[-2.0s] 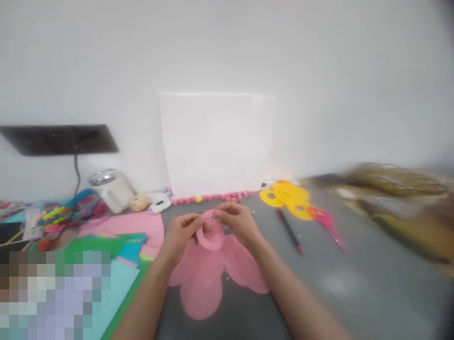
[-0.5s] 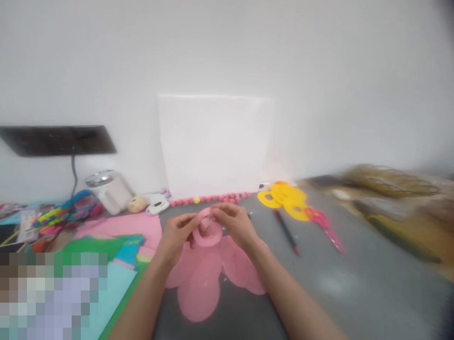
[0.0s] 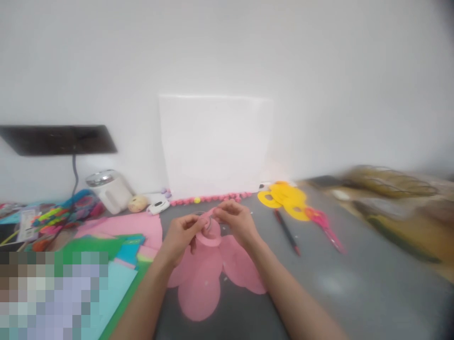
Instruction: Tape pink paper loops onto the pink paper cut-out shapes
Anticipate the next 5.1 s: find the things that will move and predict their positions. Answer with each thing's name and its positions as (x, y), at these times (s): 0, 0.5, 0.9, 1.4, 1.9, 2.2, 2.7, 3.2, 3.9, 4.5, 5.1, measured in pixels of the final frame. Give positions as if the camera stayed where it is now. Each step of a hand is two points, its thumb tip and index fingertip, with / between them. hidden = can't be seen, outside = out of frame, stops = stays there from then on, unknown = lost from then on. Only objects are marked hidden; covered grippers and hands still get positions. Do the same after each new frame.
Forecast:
left hand: (207, 220)/(207, 228) (206, 216)/(206, 227) (205, 215)/(206, 221) (209, 222)/(211, 218) (207, 218)/(210, 221) (206, 218)/(210, 217) (208, 219)/(213, 219) (207, 218)/(209, 223) (206, 217)/(209, 221) (206, 216)/(208, 221) (206, 217)/(208, 226)

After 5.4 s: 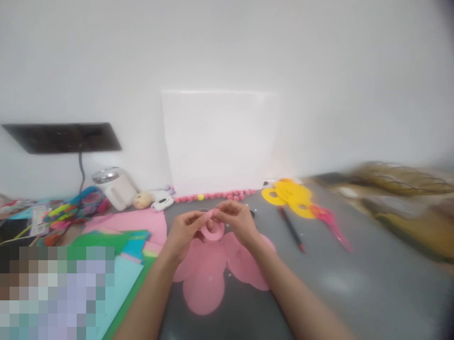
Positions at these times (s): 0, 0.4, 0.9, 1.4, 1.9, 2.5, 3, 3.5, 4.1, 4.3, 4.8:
pink paper spiral strip: (212, 225) (213, 226) (212, 222) (214, 223) (213, 221) (213, 221) (213, 222) (214, 224) (221, 227) stops

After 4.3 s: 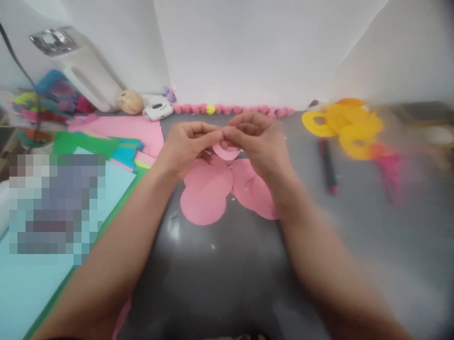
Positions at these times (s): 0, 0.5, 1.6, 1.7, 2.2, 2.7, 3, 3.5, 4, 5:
pink paper spiral strip: (226, 146) (222, 145) (216, 142) (216, 141) (215, 137) (218, 140) (217, 139) (216, 139) (220, 139) (218, 134)
left hand: (225, 134)/(226, 139) (224, 133)/(223, 140) (220, 125)/(219, 141) (219, 125)/(219, 141) (219, 123)/(219, 138) (222, 130)/(221, 143) (220, 128)/(221, 139) (220, 132)/(217, 145) (222, 131)/(221, 126) (218, 123)/(217, 130)
right hand: (226, 129)/(230, 128) (222, 129)/(224, 127) (219, 127)/(220, 127) (219, 127)/(221, 125) (222, 126)/(218, 121) (221, 127)/(221, 123) (221, 126)/(217, 124) (219, 127)/(221, 128) stops

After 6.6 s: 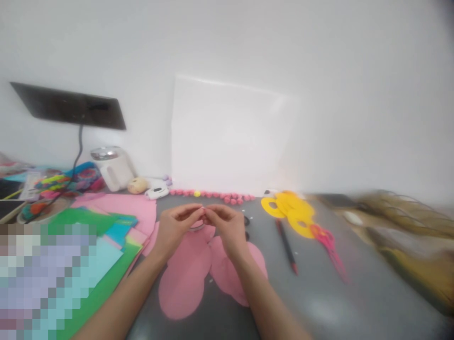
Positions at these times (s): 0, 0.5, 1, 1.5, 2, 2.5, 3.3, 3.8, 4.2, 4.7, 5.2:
left hand: (204, 211)/(203, 207) (204, 211)/(204, 207) (204, 213)/(204, 207) (202, 214)/(206, 211) (205, 216)/(205, 206) (203, 213)/(204, 197) (204, 214)/(201, 196) (201, 211)/(202, 203) (201, 211)/(203, 206) stops

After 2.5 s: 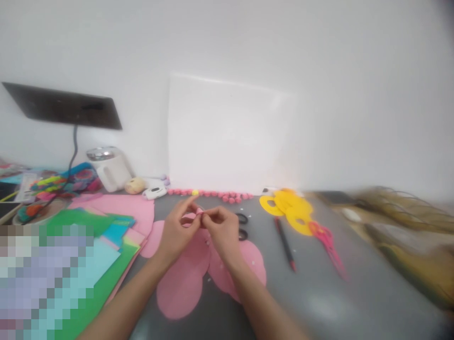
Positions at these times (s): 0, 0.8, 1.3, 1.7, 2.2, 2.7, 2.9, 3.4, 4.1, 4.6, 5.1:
left hand: (200, 213)/(201, 197) (202, 213)/(198, 196) (199, 211)/(200, 202) (199, 211)/(200, 205) (200, 215)/(204, 208) (201, 212)/(202, 207) (201, 212)/(202, 207) (201, 215)/(203, 204) (202, 215)/(202, 203) stops

